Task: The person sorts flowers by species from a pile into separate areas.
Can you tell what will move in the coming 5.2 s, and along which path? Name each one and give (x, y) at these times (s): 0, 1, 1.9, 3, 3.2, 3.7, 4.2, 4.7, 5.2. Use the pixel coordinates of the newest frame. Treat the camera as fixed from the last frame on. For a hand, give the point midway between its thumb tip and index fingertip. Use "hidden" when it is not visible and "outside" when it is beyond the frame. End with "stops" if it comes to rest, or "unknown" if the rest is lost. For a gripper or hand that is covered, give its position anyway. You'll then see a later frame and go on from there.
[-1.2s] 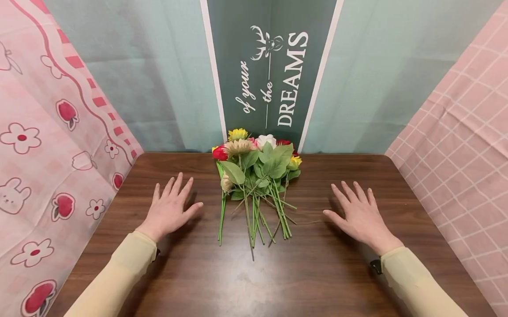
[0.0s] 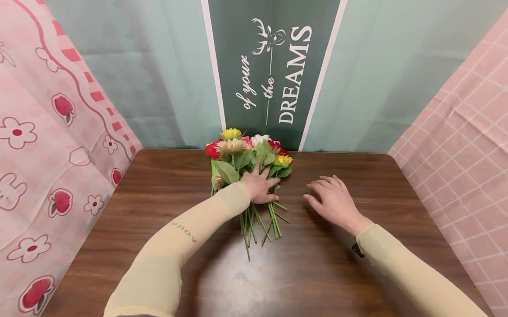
bunch of mixed flowers: (248, 174) (155, 172) stops
beige sunflower: (234, 169) (137, 171) (130, 174) (172, 150) (224, 154) (261, 157) (266, 161) (272, 160) (375, 180)
dark red sunflower: (275, 149) (193, 149) stops
white rose: (260, 148) (181, 145) (177, 143) stops
yellow sunflower: (281, 166) (195, 166) (189, 166) stops
pink rose: (247, 144) (161, 154) (158, 162) stops
yellow sunflower: (232, 136) (151, 133) stops
left hand: (284, 189) (192, 185) (130, 176) (180, 165) (230, 165) (270, 171) (275, 176) (280, 179) (317, 213)

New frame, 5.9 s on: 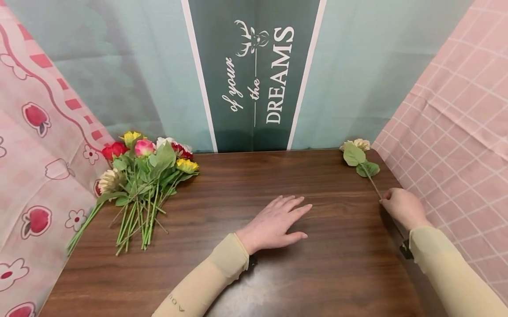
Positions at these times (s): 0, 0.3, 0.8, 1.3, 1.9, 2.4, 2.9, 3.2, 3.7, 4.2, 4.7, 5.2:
dark red sunflower: (179, 153) (179, 153) (179, 153) (179, 153) (179, 153) (162, 170) (232, 159) (279, 156) (280, 156) (281, 156) (352, 165) (355, 177)
right hand: (392, 203) (388, 204) (383, 194) (308, 187) (228, 210) (229, 210) (255, 182) (280, 166) (281, 166) (285, 167) (360, 172) (365, 185)

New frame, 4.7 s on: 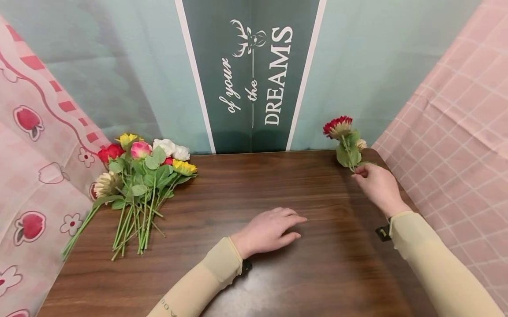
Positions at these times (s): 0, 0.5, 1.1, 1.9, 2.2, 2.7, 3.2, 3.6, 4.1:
dark red sunflower: (352, 168) (355, 180) (354, 183) stops
white rose: (156, 174) (156, 174) (156, 174) (156, 174) (156, 174) (156, 174) (156, 177) (186, 172) (267, 161)
left hand: (309, 229) (310, 234) (309, 234) (205, 200) (144, 210) (149, 212) (153, 210) (187, 204) (270, 195)
right hand: (360, 175) (365, 188) (365, 189) (288, 195) (231, 211) (209, 220) (211, 219) (223, 198) (272, 169)

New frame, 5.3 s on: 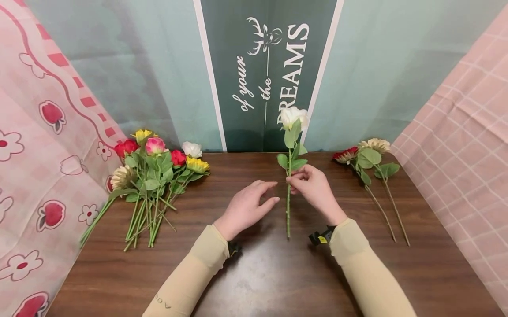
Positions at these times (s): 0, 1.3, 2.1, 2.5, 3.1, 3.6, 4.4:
white rose: (291, 166) (302, 186) stops
yellow sunflower: (186, 180) (186, 180) (186, 180) (185, 189) (220, 189) (279, 171) (293, 171)
left hand: (283, 192) (264, 198) (164, 211) (164, 213) (205, 210) (274, 197) (294, 205)
right hand: (295, 178) (316, 190) (228, 212) (231, 216) (255, 208) (288, 179) (296, 174)

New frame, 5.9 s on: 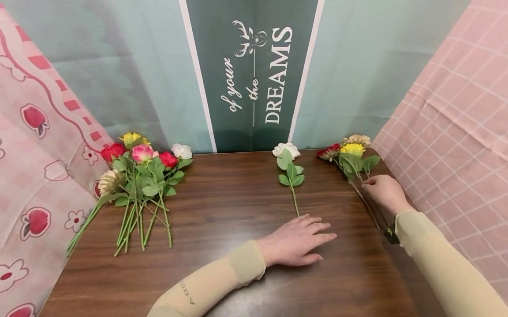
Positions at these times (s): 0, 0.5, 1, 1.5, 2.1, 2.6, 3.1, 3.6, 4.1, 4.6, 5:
pink rose: (156, 187) (156, 187) (156, 187) (160, 189) (177, 178) (273, 169) (287, 169) (285, 171) (292, 170) (306, 181) (293, 184)
left hand: (336, 250) (281, 214) (180, 191) (163, 202) (183, 194) (268, 194) (283, 203) (283, 205) (285, 203) (288, 212) (272, 212)
right hand: (371, 186) (360, 174) (273, 189) (207, 223) (246, 197) (276, 171) (281, 174) (281, 174) (292, 169) (311, 172) (297, 178)

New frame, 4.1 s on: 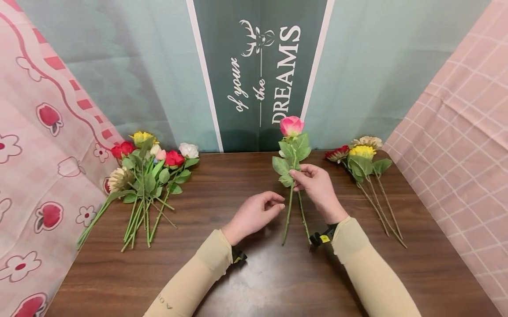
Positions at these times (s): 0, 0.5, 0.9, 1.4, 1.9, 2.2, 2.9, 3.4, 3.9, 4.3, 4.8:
pink rose: (294, 173) (310, 185) (296, 187) (296, 190) (305, 186) stops
yellow sunflower: (144, 164) (144, 164) (144, 164) (144, 164) (144, 164) (144, 164) (120, 189) (173, 176) (278, 171) (286, 173) (286, 172)
left hand: (290, 206) (292, 215) (276, 215) (237, 204) (154, 184) (145, 192) (147, 194) (192, 188) (279, 199) (289, 205) (289, 206)
right hand: (297, 171) (318, 174) (304, 180) (309, 177) (271, 185) (225, 213) (212, 218) (253, 192) (286, 174) stops

